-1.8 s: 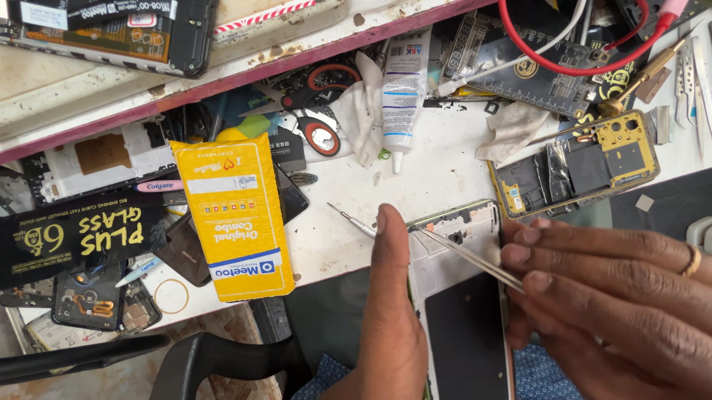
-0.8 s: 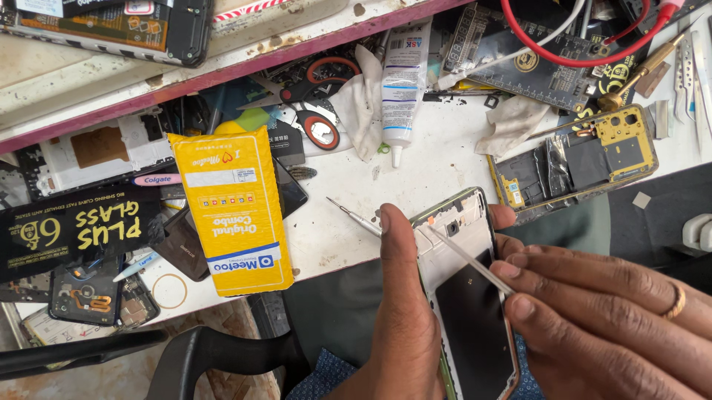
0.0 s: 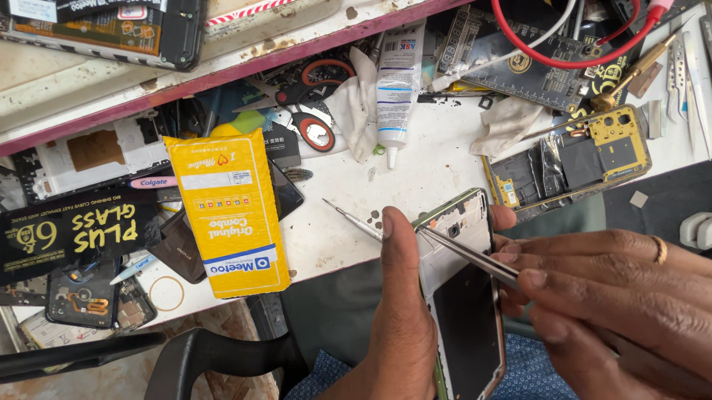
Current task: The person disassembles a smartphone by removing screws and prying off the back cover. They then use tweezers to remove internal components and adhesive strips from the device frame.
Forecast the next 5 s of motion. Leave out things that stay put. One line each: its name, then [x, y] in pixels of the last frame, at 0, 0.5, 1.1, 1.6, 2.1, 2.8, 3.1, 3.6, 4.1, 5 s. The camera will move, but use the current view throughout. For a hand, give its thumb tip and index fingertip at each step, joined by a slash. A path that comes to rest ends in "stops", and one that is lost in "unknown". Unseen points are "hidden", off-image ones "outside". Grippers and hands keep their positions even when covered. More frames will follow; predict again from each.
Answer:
green-edged smartphone frame: [462, 300] [460, 298] [461, 309] [466, 308] [466, 307] [478, 306] [508, 313] [523, 315] [485, 303] [427, 323]
long steel tweezers: [514, 280] [574, 229] [563, 249] [561, 249] [561, 252] [570, 252] [573, 253] [582, 277] [484, 367] [459, 311]
left hand: [381, 216]/[502, 223] [391, 206]/[513, 223] [374, 201]/[514, 246] [375, 201]/[515, 232] [377, 196]/[519, 245] [399, 189]/[527, 261] [444, 185]/[567, 271] [463, 186]/[591, 278] [406, 175]/[571, 258] [328, 220]/[461, 229]
right hand: [543, 302]/[537, 267] [595, 237]/[579, 205] [569, 253]/[555, 236] [562, 253]/[547, 227] [565, 254]/[543, 231] [570, 255]/[544, 227] [616, 269]/[581, 248] [607, 319]/[579, 279] [533, 377]/[507, 352] [529, 340]/[513, 301]

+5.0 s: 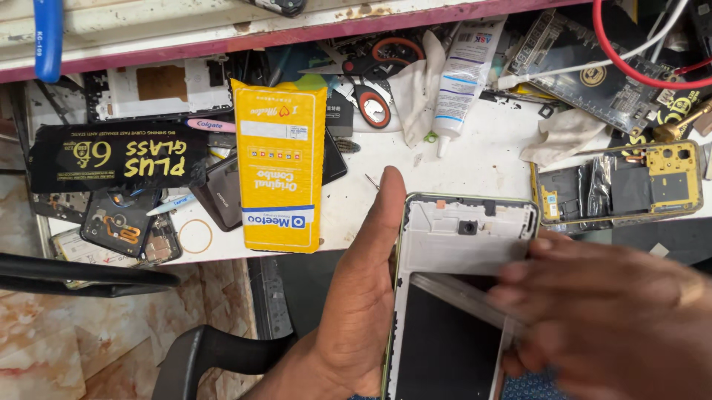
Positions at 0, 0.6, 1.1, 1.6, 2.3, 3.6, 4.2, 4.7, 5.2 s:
green-edged smartphone frame: [458, 302] [472, 305] [488, 296] [522, 288] [591, 290] [579, 287] [582, 283] [584, 287] [594, 283]
long steel tweezers: [478, 304] [595, 282] [522, 353] [543, 351] [599, 356] [567, 349] [554, 343] [487, 353] [475, 353]
left hand: [374, 185]/[510, 216] [380, 185]/[546, 252] [402, 169]/[554, 235] [438, 159]/[601, 242] [516, 156]/[683, 251] [510, 152]/[673, 236] [508, 147]/[677, 236] [503, 158]/[687, 250] [495, 154]/[699, 240]
right hand: [547, 345]/[538, 304] [658, 266]/[630, 253] [540, 385]/[544, 360] [573, 396]/[570, 357] outside/[618, 363] [590, 385]/[586, 345] [592, 360]/[576, 340] [566, 353]/[535, 330] [562, 371]/[519, 339]

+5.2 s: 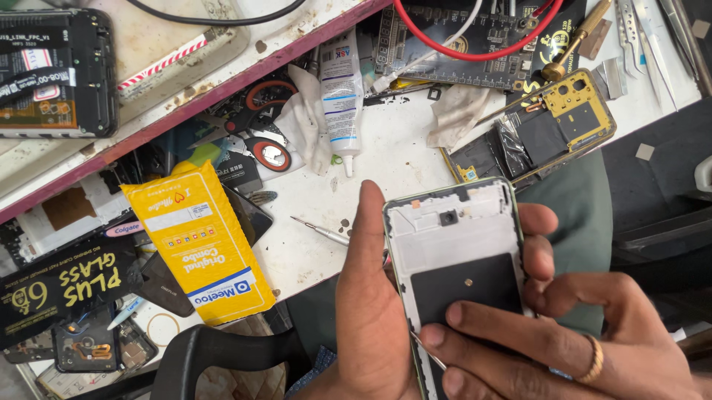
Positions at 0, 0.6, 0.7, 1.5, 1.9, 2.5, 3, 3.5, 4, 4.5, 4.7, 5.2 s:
green-edged smartphone frame: [462, 291] [469, 292] [465, 293] [483, 291] [486, 309] [470, 323] [469, 320] [479, 325] [479, 327] [461, 342] [455, 346] [422, 347]
long steel tweezers: [438, 362] hidden hidden hidden hidden [456, 320] [458, 347] [468, 359] [464, 366] [460, 339] [447, 326] [404, 379]
left hand: [349, 186]/[532, 219] [355, 173]/[561, 215] [349, 185]/[545, 227] [392, 176]/[585, 249] [407, 208]/[494, 235] [410, 221]/[487, 248] [418, 219]/[501, 263] [439, 227]/[513, 284] [435, 225]/[506, 279] [423, 246]/[480, 272] [409, 246]/[469, 260] [359, 254]/[440, 285]
right hand: [524, 353]/[477, 332] [481, 385]/[458, 338] [484, 387]/[460, 353] [462, 371]/[416, 337] [497, 385]/[462, 347] [498, 377]/[476, 346] [515, 375]/[476, 367] [519, 355]/[501, 371] [533, 327]/[504, 332] [490, 333]/[482, 292] [489, 378]/[476, 335] [435, 395]/[424, 399]

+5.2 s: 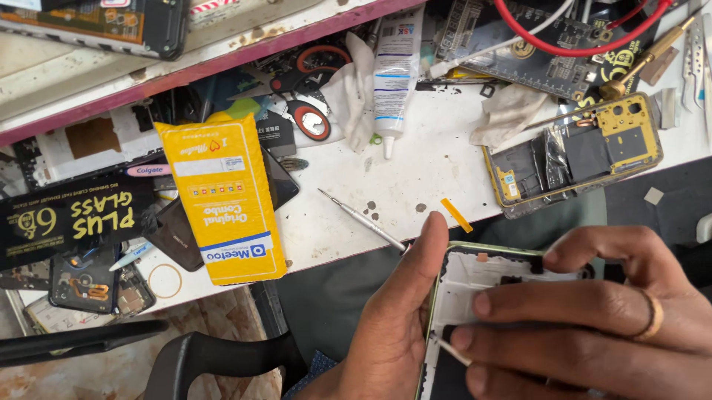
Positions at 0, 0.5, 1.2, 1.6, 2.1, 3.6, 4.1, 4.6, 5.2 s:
green-edged smartphone frame: [473, 328] [466, 326] [472, 350] [493, 347] [493, 346] [463, 345] [468, 339] [466, 330] [438, 301]
long steel tweezers: [458, 354] [456, 349] [474, 341] [495, 294] [542, 329] [472, 368] [507, 318] [489, 302] [540, 343]
left hand: [416, 225]/[503, 268] [416, 224]/[505, 260] [451, 234]/[492, 298] [446, 251]/[505, 255] [437, 248]/[484, 240] [425, 247]/[498, 281] [415, 222]/[506, 241] [417, 218]/[511, 235] [355, 183]/[502, 222]
right hand: [489, 375]/[483, 376] [504, 365]/[484, 364] [483, 371]/[483, 335] [513, 359]/[513, 306] [521, 356]/[560, 329] [475, 381]/[472, 353] [492, 335]/[521, 307] [475, 348]/[507, 305] [483, 366]/[501, 315]

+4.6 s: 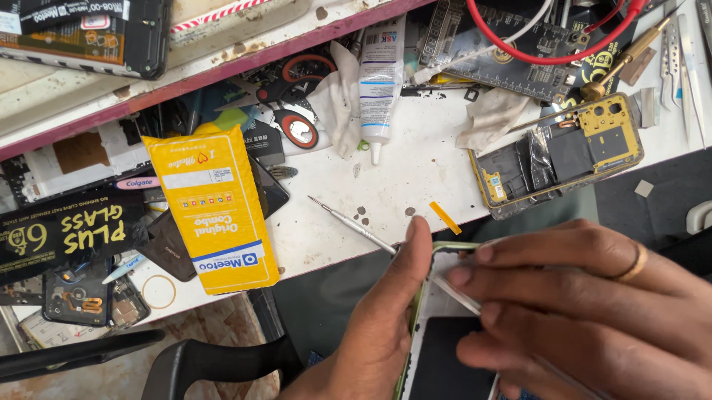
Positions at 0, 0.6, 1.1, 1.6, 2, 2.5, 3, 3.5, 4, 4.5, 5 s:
green-edged smartphone frame: [454, 333] [425, 307] [428, 299] [431, 301] [442, 305] [439, 299] [431, 297] [419, 299] [409, 294] [414, 298] [405, 300]
long steel tweezers: [473, 306] [521, 344] [548, 329] [549, 330] [539, 377] [537, 371] [537, 383] [541, 378] outside [477, 396] [528, 369]
left hand: [404, 226]/[495, 239] [343, 193]/[484, 227] [329, 200]/[457, 208] [333, 204]/[467, 208] [345, 205]/[500, 218] [340, 199]/[500, 216] [333, 188]/[483, 212] [320, 193]/[465, 202] [297, 190]/[448, 188] [300, 188]/[449, 195] [309, 179]/[438, 194]
right hand: [461, 351]/[489, 308] [469, 367]/[484, 317] [463, 333]/[458, 301] [473, 330]/[467, 311] [468, 381]/[455, 366] [457, 378]/[439, 340] [457, 386]/[448, 363] [461, 387]/[475, 380] outside outside outside/[499, 368]

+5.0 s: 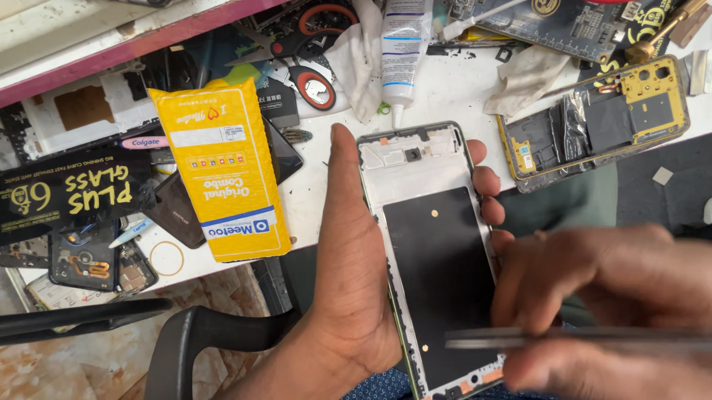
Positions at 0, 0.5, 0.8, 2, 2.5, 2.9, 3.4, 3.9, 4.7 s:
green-edged smartphone frame: [434, 264] [437, 263] [438, 264] [448, 267] [458, 275] [466, 274] [462, 270] [430, 258] [419, 255]
long steel tweezers: [578, 339] [577, 376] [576, 376] [634, 391] [636, 383] [649, 372] [645, 384] [630, 319] [630, 355]
left hand: [333, 129]/[477, 150] [335, 128]/[484, 151] [334, 127]/[484, 150] [347, 131]/[495, 163] [367, 132]/[514, 170] [377, 126]/[523, 170] [375, 116]/[516, 168] [331, 108]/[477, 152] [319, 108]/[463, 147]
right hand: [521, 372]/[542, 337] [525, 399]/[484, 392] [536, 388]/[478, 383] outside outside outside outside/[558, 399] [527, 399]/[530, 377] outside/[515, 374]

